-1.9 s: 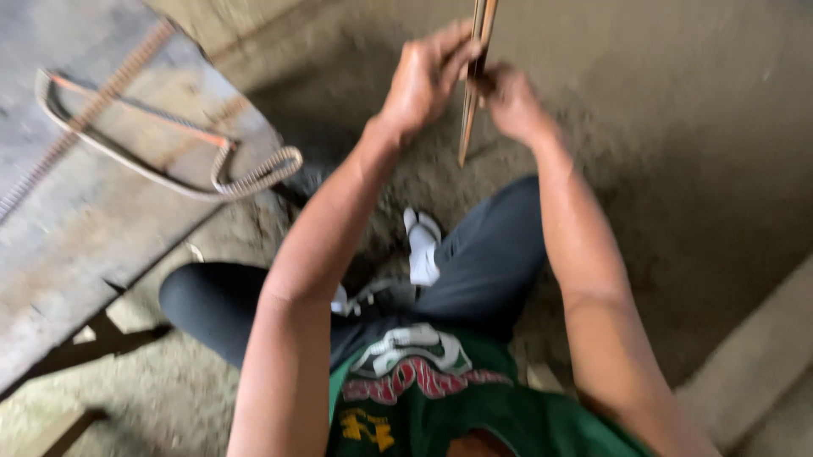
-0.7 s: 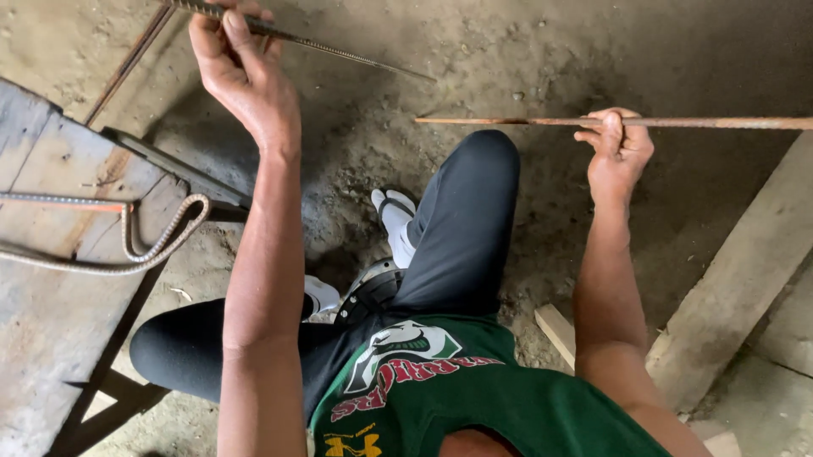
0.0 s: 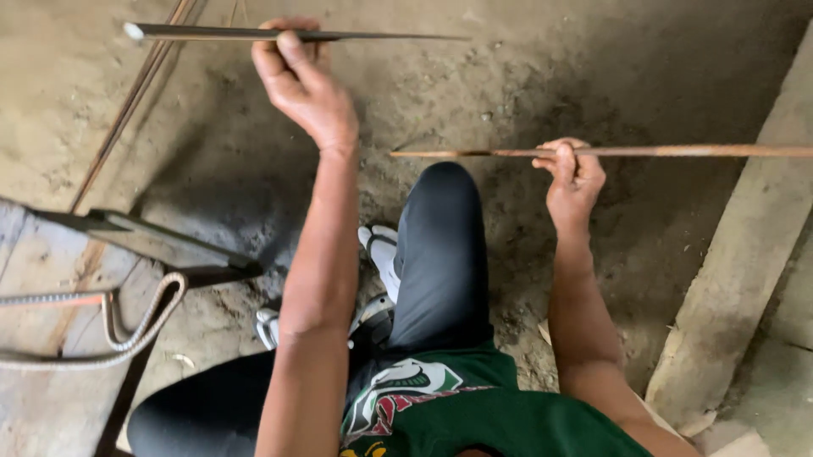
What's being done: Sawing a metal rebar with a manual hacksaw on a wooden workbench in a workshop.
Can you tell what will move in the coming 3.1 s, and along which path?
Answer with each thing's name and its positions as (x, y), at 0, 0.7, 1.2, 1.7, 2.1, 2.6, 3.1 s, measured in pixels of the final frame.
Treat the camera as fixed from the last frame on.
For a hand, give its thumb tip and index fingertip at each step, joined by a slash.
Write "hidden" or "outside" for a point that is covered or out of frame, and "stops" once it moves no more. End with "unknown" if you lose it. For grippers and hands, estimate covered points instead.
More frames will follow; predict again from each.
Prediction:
short dark gray rebar: (318, 36) (421, 94) (405, 123) (407, 97) (388, 92) (337, 131) (335, 143)
short rusty rebar: (597, 151) (597, 177) (591, 175) (562, 140) (499, 58) (477, 72) (479, 91)
left hand: (284, 40)/(301, 38) (403, 124)/(408, 109) (361, 171)/(367, 165) (377, 129)/(380, 122) (359, 91)/(361, 84) (315, 136)/(320, 133) (314, 152)/(317, 145)
right hand: (568, 149)/(550, 149) (583, 171)/(571, 164) (579, 170)/(566, 164) (538, 133)/(526, 134) (475, 75)/(467, 67) (474, 61)/(477, 59) (494, 72)/(486, 63)

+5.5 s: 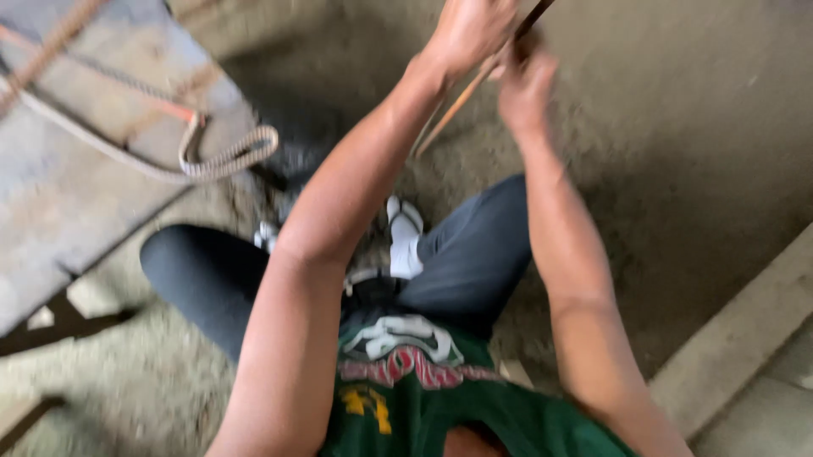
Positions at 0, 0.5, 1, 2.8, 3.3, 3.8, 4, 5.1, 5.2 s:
short dark gray rebar: hidden (500, 12) (500, 16) hidden hidden (472, 57) (500, 9) outside outside
short rusty rebar: (495, 61) (499, 18) (503, 17) hidden hidden (480, 62) (505, 13) outside outside
right hand: (507, 41)/(507, 39) (488, 32)/(476, 25) (482, 43)/(474, 59) unknown

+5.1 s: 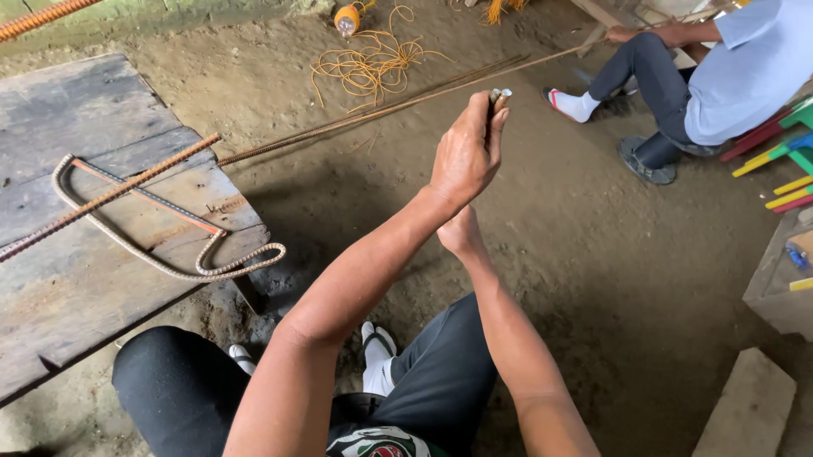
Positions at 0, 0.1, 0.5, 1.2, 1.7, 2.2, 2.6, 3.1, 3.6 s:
short dark gray rebar: (493, 99) (493, 99) (503, 115) (397, 179) (324, 214) (312, 261) (247, 299) (173, 339) (217, 316)
short rusty rebar: (502, 100) (503, 100) (512, 112) (518, 200) (561, 229) (501, 267) stops
left hand: (505, 113)/(499, 105) (506, 113)/(500, 107) (514, 130)/(508, 118) (396, 133)/(399, 118) (238, 197)/(246, 212) (193, 288)/(182, 278) (143, 330)/(101, 340) (107, 359)/(110, 347) outside
right hand: (444, 203)/(436, 208) (446, 203)/(436, 207) (454, 204)/(443, 206) (555, 163)/(545, 175) (557, 225)/(550, 221) (446, 357)/(446, 359) (453, 327)/(449, 331) (320, 281)/(290, 311) (317, 253)/(301, 267)

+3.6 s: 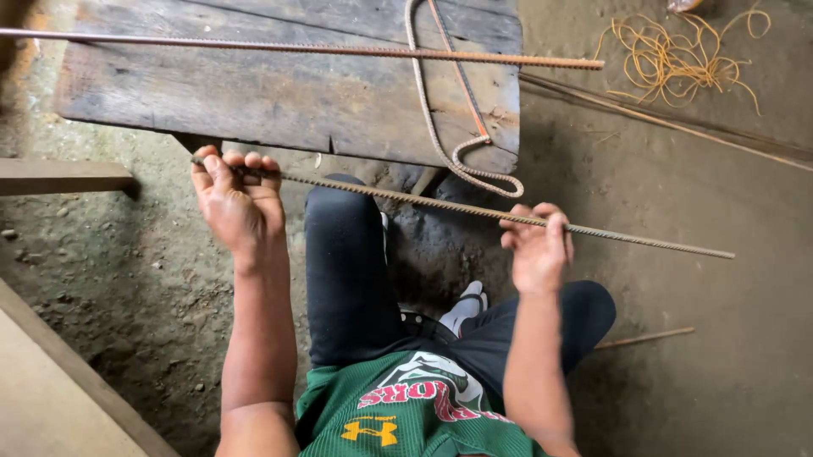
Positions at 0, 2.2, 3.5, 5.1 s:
short dark gray rebar: (457, 207) (405, 235) (371, 168) (312, 66)
long ribbed rusty rebar: (254, 46) (254, 46) (254, 46) (265, 62)
left hand: (209, 160)/(208, 152) (204, 198)/(201, 194) (42, 139)/(35, 138) outside

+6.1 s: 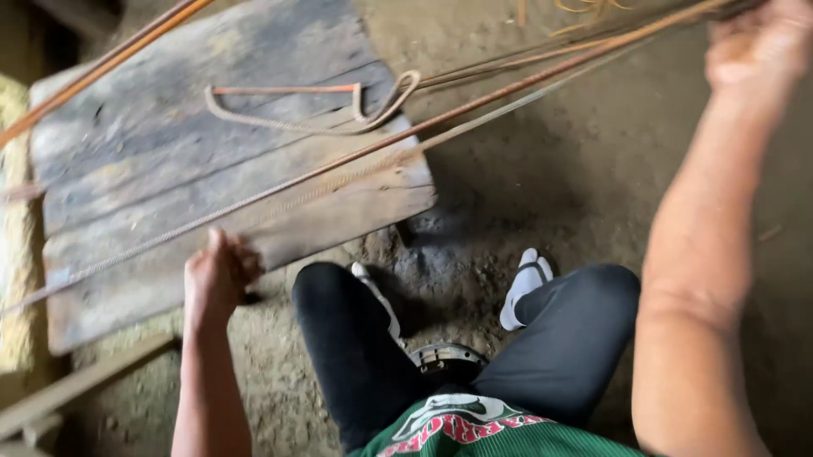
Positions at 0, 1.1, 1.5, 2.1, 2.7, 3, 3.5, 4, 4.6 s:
short dark gray rebar: (464, 127) (452, 159) (451, 165) (446, 165) (452, 163) (459, 161) (453, 165) (441, 171) (443, 153)
long ribbed rusty rebar: (318, 173) (307, 195) (310, 196) (308, 200) (317, 197) (346, 185) (325, 198) (310, 208) (254, 217)
left hand: (222, 236)/(232, 245) (565, 122)/(538, 116) (562, 125)/(532, 121) (565, 127)/(533, 125) (572, 121)/(538, 125) (575, 124)/(539, 130) (566, 127)/(531, 128) (573, 123)/(535, 129) (591, 96)/(582, 100)
right hand: outside (717, 58)/(744, 42) (716, 64)/(740, 50) (716, 66)/(740, 54) (718, 63)/(739, 55) (712, 64)/(735, 57) (708, 68)/(738, 55) (700, 64)/(732, 55) (676, 63)/(626, 59)

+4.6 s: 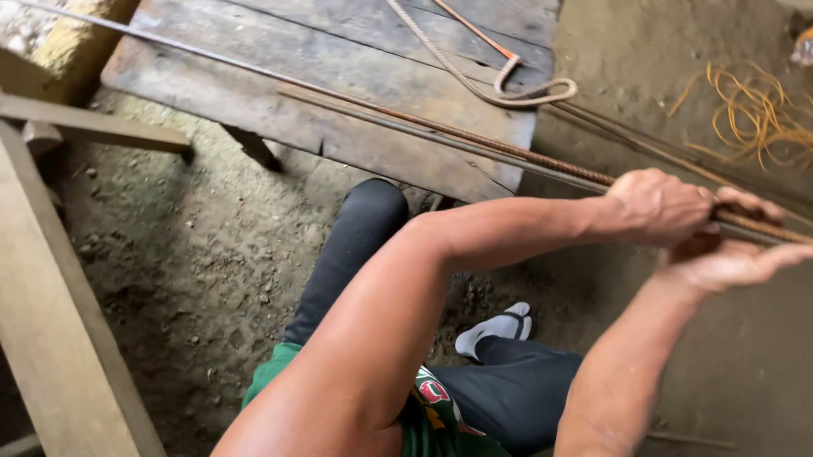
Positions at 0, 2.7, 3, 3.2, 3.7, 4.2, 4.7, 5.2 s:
short dark gray rebar: (533, 169) (667, 243) (664, 232) (662, 233) (713, 255) (748, 276) (748, 277) (741, 268)
long ribbed rusty rebar: (330, 94) (421, 138) (426, 137) (417, 132) (397, 132) (397, 135) (421, 148) (412, 144)
left hand: (702, 222)/(688, 219) (626, 235)/(584, 212) (622, 227)/(582, 206) (618, 223)/(579, 204) (611, 227)/(580, 206) (648, 249)/(620, 231) (645, 250)/(623, 228) (646, 243)/(627, 226)

